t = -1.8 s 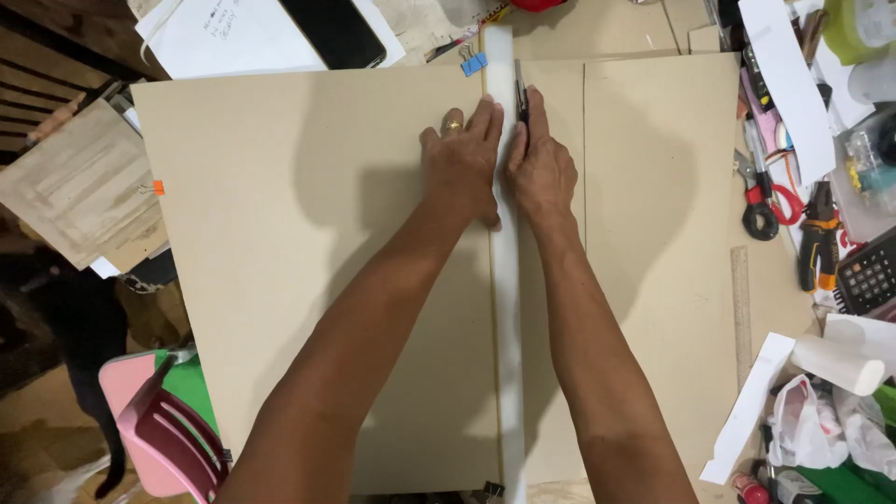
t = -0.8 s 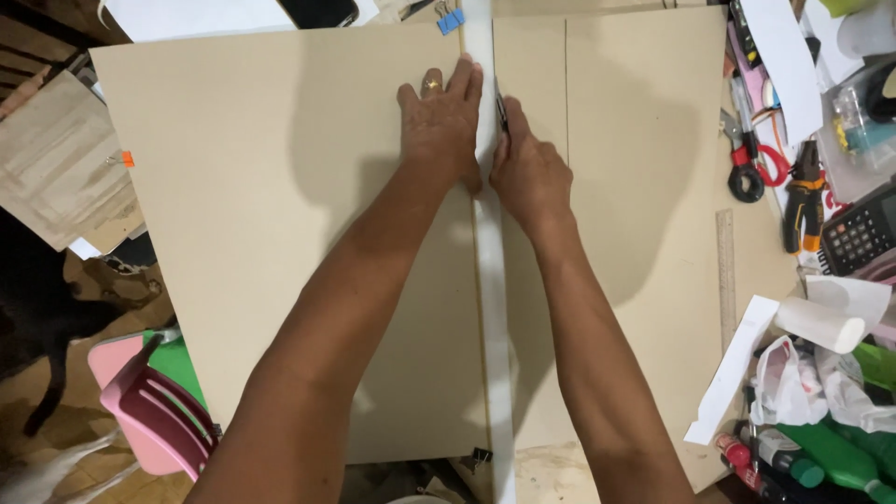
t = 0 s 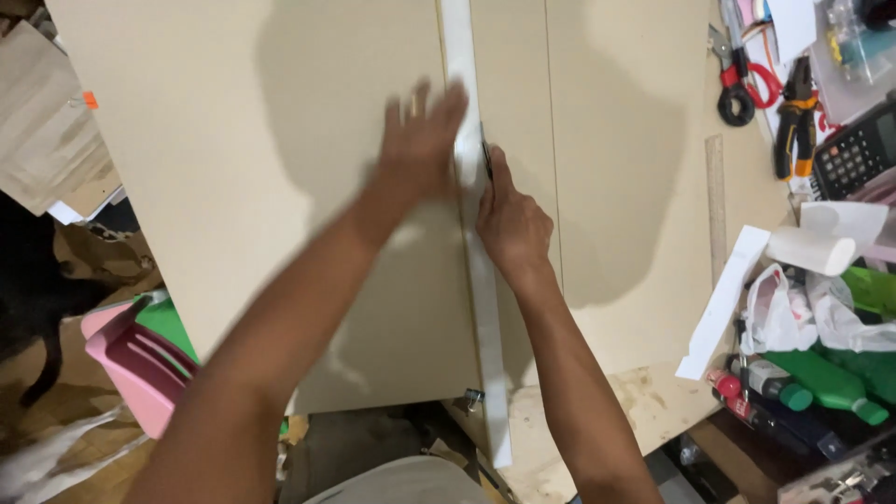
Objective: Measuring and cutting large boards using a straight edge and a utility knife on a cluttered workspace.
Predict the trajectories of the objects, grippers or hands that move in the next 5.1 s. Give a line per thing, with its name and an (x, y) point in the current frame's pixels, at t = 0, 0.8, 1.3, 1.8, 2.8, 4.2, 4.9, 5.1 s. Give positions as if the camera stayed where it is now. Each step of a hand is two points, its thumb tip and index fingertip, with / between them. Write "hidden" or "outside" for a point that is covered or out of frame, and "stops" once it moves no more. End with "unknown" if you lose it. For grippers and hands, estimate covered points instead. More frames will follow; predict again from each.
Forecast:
black utility knife: (487, 160) (528, 429) outside outside outside outside outside (782, 486)
narrow beige board panel: (626, 157) (626, 157) (626, 157) (626, 157) (604, 194) (531, 245) (526, 230) (526, 230)
left hand: (444, 169)/(463, 90) (478, 294)/(470, 183) (482, 391)/(480, 296) (482, 390)/(480, 293) (483, 397)/(491, 291) (487, 387)/(477, 287) (486, 390)/(470, 288) (487, 387)/(470, 288)
right hand: (492, 190)/(498, 150) (502, 359)/(505, 316) (508, 416)/(512, 380) (510, 453)/(515, 418) (595, 382)/(594, 389) (547, 493)/(553, 483) (645, 386)/(658, 373) (658, 366)/(665, 356)

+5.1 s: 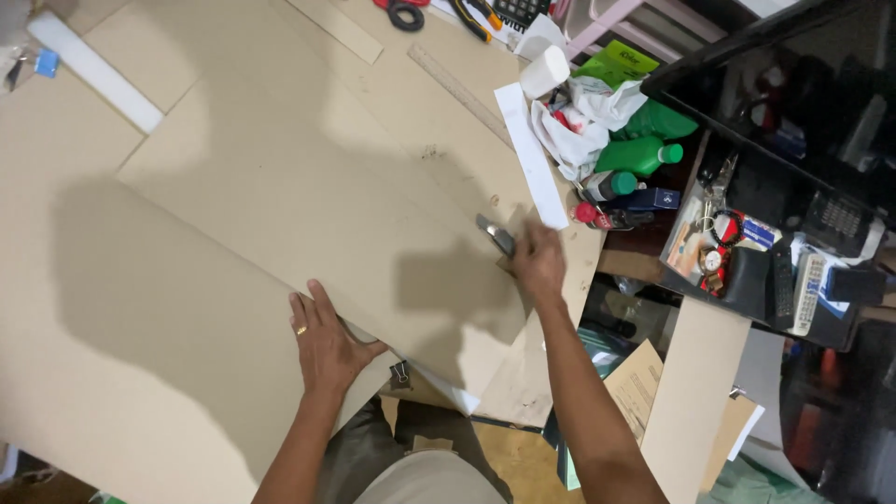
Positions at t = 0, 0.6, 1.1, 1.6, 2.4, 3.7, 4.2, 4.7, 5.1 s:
black utility knife: (504, 241) (539, 208) stops
narrow beige board panel: (325, 203) (325, 203) (325, 203) (325, 203) (382, 156) (274, 167) (160, 364) (101, 456) (59, 492)
black marker pen: hidden (559, 200) (417, 158) (459, 221) (535, 254) (565, 189) stops
left hand: (389, 346)/(310, 281) (390, 344)/(313, 280) (387, 345)/(313, 280) (390, 340)/(315, 269) (385, 269)/(349, 190) (248, 251)/(220, 240) outside outside outside
right hand: (525, 233)/(530, 221) (547, 187)/(555, 202) (394, 153)/(392, 149) (445, 213)/(440, 204) (531, 257)/(532, 228) (527, 238)/(519, 227) (459, 284)/(495, 246) (471, 284)/(499, 242) (477, 270)/(498, 238)

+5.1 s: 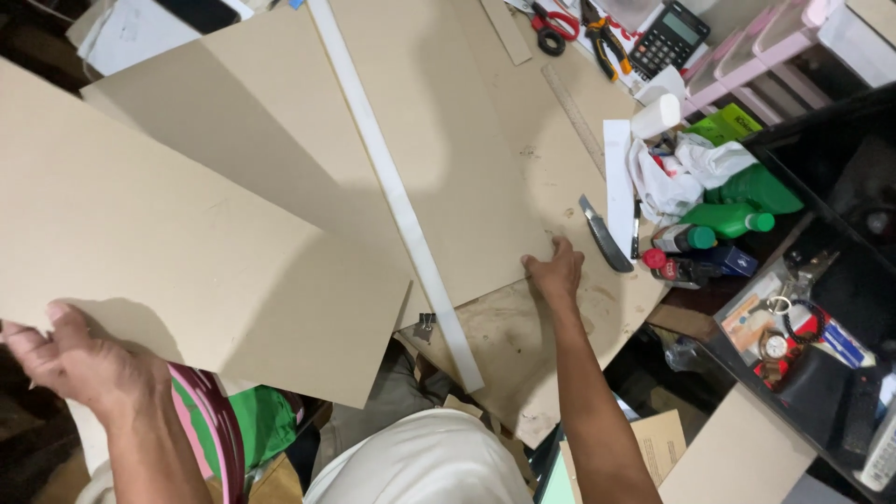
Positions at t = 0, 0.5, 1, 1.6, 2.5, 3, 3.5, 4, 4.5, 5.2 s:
black utility knife: (605, 235) (605, 235) (605, 235) (605, 235) (605, 235) (605, 235) (605, 235) (600, 229) (553, 214) (349, 22)
narrow beige board panel: (168, 245) (164, 239) (154, 233) (151, 236) (79, 252) (208, 213) (346, 164) (225, 213) (226, 233) (226, 233)
left hand: (69, 313)/(50, 341) (131, 275)/(102, 257) (116, 273)/(95, 254) (98, 276)/(74, 261) outside (160, 229)/(144, 211) (297, 177)/(283, 160) (165, 229)/(156, 220) (264, 157)/(247, 129) (346, 85)/(322, 10)
right hand: (525, 256)/(556, 240) (525, 247)/(556, 245) (551, 248)/(560, 248) (537, 252)/(534, 246) (416, 316)/(405, 315) (459, 315)/(450, 314) (472, 274)/(483, 261) (596, 262)/(609, 235) (537, 224)/(552, 199) (346, 31)/(349, 6)

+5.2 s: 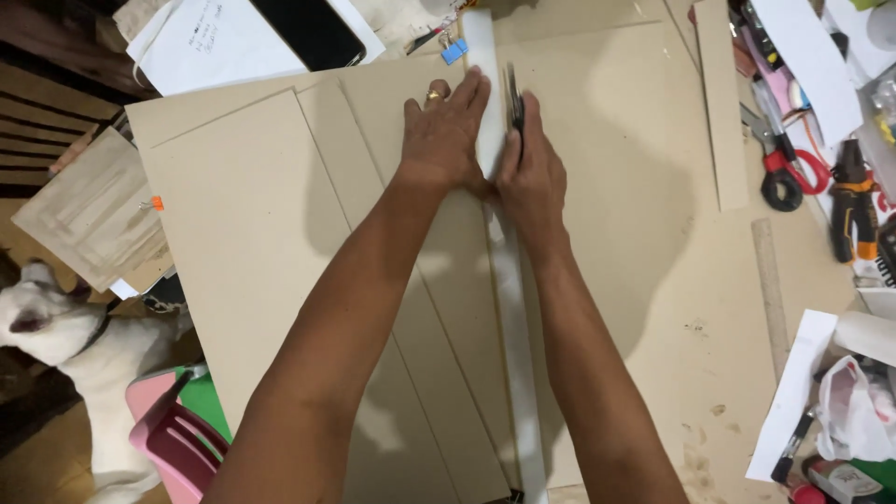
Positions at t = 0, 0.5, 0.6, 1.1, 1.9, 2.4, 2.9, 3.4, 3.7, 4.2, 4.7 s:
black utility knife: (517, 109) (501, 84) (499, 84) (496, 78) (499, 91) (498, 89) (509, 110) (514, 134) (540, 135) (519, 107) (501, 83)
left hand: (489, 199)/(484, 84) (486, 210)/(482, 79) (486, 213)/(483, 79) (487, 217)/(482, 81) (488, 217)/(483, 81) (485, 215)/(483, 79) (482, 211)/(481, 79) (482, 190)/(481, 80) (492, 219)/(483, 79) (488, 216)/(482, 79) (483, 214)/(483, 80)
right hand: (517, 136)/(530, 98) (503, 110)/(510, 69) (501, 111)/(507, 69) (499, 108)/(496, 81) (505, 120)/(502, 83) (512, 129)/(506, 88) (502, 116)/(523, 132) (506, 142)/(517, 164) (531, 147)/(532, 142) (520, 126)/(521, 104) (501, 111)/(509, 68)

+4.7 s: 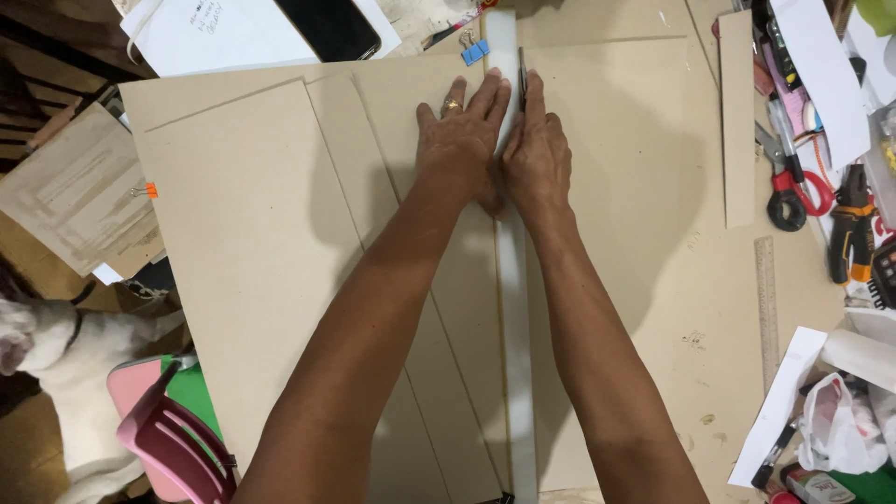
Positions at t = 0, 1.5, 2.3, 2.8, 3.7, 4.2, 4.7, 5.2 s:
black utility knife: (524, 87) (550, 112) (520, 83) (519, 84) (522, 110) (524, 177) (527, 222) (529, 249)
left hand: (499, 221)/(507, 83) (503, 222)/(505, 81) (502, 223)/(505, 81) (501, 221)/(507, 81) (501, 213)/(503, 80) (505, 219)/(507, 80) (499, 246)/(499, 148) (511, 382)/(509, 278)
right hand: (523, 116)/(533, 71) (547, 144)/(557, 92) (522, 114)/(521, 72) (526, 126)/(517, 89) (529, 162)/(528, 110) (528, 224)/(536, 176) (531, 272)/(535, 228) (529, 296)/(533, 251)

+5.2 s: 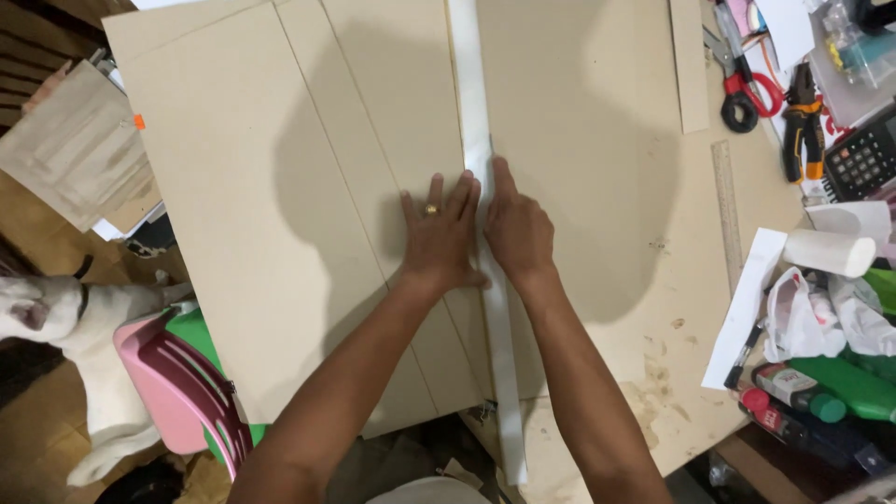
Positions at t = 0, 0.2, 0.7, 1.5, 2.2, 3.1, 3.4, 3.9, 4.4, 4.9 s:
black utility knife: (493, 157) (498, 206) (503, 275) (515, 352) (523, 429) (559, 431) (538, 312) (492, 25) (478, 2) outside
left hand: (484, 288)/(477, 188) (483, 287)/(478, 187) (482, 295)/(478, 204) (491, 394)/(489, 297) (503, 402)/(490, 300) (496, 368)/(483, 290) (479, 210)/(471, 138) (470, 150)/(457, 23) stops
right hand: (495, 202)/(498, 160) (503, 252)/(505, 206) (510, 314)/(514, 274) (520, 390)/(520, 350) (529, 462)/(530, 426) (555, 465)/(564, 437) (540, 341)/(548, 305) (498, 58)/(500, 12) (481, 32)/outside (488, 38)/(481, 14)

